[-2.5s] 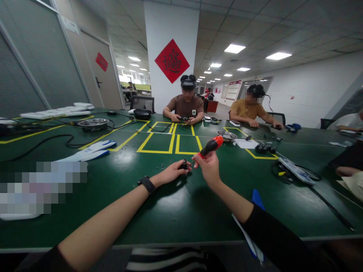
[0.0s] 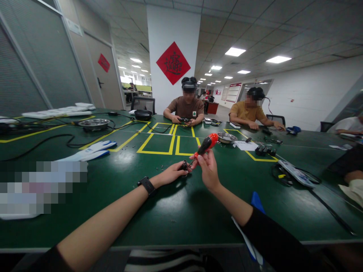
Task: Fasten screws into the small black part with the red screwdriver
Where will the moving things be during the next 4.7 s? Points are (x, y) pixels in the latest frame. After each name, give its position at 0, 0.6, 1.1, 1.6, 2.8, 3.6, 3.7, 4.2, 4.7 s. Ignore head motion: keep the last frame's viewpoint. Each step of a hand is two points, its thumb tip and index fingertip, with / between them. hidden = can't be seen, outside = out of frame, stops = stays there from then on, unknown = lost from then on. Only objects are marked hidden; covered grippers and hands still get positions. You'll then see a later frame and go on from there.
red and black screwdriver: (205, 146) (203, 147) (203, 147) (212, 149) (206, 147) (207, 144) (205, 144) (205, 145) (207, 149)

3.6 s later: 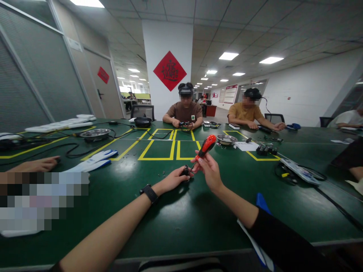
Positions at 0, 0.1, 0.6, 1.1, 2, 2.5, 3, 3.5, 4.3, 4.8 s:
red and black screwdriver: (205, 147) (204, 147) (203, 148) (206, 153) (219, 156) (203, 163) (194, 165) (196, 164) (193, 171) (191, 178)
small black part: (185, 172) (185, 171) (185, 173) (185, 171) (182, 175) (182, 180) stops
left hand: (189, 178)/(193, 173) (189, 178)/(193, 173) (189, 177)/(193, 173) (189, 177)/(193, 172) (186, 184)/(188, 165) (166, 164)/(165, 164) (169, 169)/(166, 167) (166, 162)/(165, 166) (172, 161)/(170, 163) (179, 166)/(180, 171)
right hand: (200, 159)/(197, 152) (199, 159)/(197, 153) (200, 159)/(197, 153) (194, 163)/(201, 157) (210, 153)/(211, 152) (199, 161)/(197, 163) (193, 165)/(190, 165) (196, 162)/(193, 164) (194, 174)/(188, 168) (190, 169)/(189, 165)

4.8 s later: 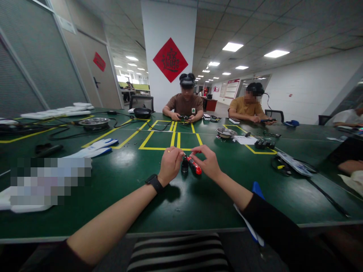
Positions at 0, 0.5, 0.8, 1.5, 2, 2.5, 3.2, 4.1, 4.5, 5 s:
red and black screwdriver: (193, 165) (194, 168) (193, 164) (194, 169) (193, 165) (192, 161) (207, 145) (213, 147) (214, 140) (210, 137)
left hand: (182, 153)/(183, 158) (186, 157)/(185, 164) (185, 154)/(183, 152) (188, 168)/(187, 160) (188, 168)/(187, 155) (188, 168)/(187, 161) (188, 168)/(188, 159) (191, 166)/(192, 159) (191, 167)/(192, 158) (192, 166)/(191, 162)
right hand: (193, 156)/(191, 152) (190, 159)/(189, 159) (193, 155)/(192, 155) (189, 164)/(189, 163) (188, 166)/(189, 166) (191, 169)/(191, 157) (209, 142)/(209, 145) (212, 141)/(212, 141) (214, 133)/(214, 135) (210, 133)/(209, 133)

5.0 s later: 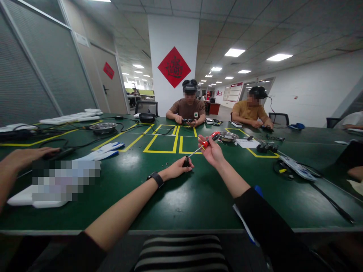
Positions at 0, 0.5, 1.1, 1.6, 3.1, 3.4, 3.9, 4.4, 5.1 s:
red and black screwdriver: (209, 141) (209, 142) (213, 142) (209, 142) (204, 138) (205, 138) (202, 137) stops
right hand: (209, 137)/(208, 137) (210, 138)/(206, 141) (209, 143)/(206, 143) (202, 146)/(202, 142) (197, 146)/(200, 145) (197, 146)/(201, 144) (199, 146)/(195, 141) stops

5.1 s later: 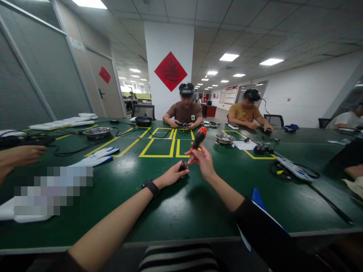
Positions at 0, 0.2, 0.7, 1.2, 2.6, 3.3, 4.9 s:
red and black screwdriver: (198, 140) (198, 141) (201, 141) (198, 140) (205, 145) (206, 145) (203, 147)

